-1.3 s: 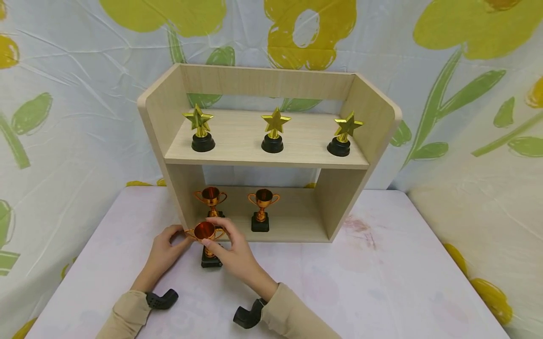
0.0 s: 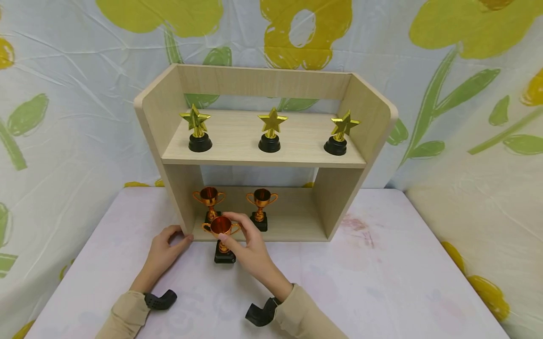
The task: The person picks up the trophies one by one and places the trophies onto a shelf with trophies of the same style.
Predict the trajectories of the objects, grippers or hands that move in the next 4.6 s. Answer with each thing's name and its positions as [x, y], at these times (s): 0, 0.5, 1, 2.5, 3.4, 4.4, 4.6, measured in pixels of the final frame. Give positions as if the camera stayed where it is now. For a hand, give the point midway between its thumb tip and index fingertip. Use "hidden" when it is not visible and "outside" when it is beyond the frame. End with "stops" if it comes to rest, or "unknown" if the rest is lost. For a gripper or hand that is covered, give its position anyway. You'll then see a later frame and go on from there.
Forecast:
bronze cup trophy with black base: [223, 239] [231, 237] [240, 236] [270, 228] [284, 221] [300, 215] [303, 215]
right hand: [231, 225] [240, 224] [249, 222] [281, 212] [297, 206] [314, 201] [317, 200]

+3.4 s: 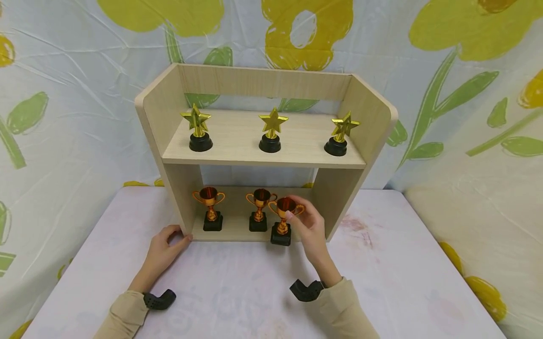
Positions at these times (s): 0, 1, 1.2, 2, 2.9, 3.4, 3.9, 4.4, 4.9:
bronze cup trophy with black base: [283, 221] [300, 216] [303, 215] [305, 215] [305, 215] [304, 215] [307, 214] stops
right hand: [296, 206] [314, 201] [317, 200] [320, 201] [321, 201] [317, 201] [321, 200] stops

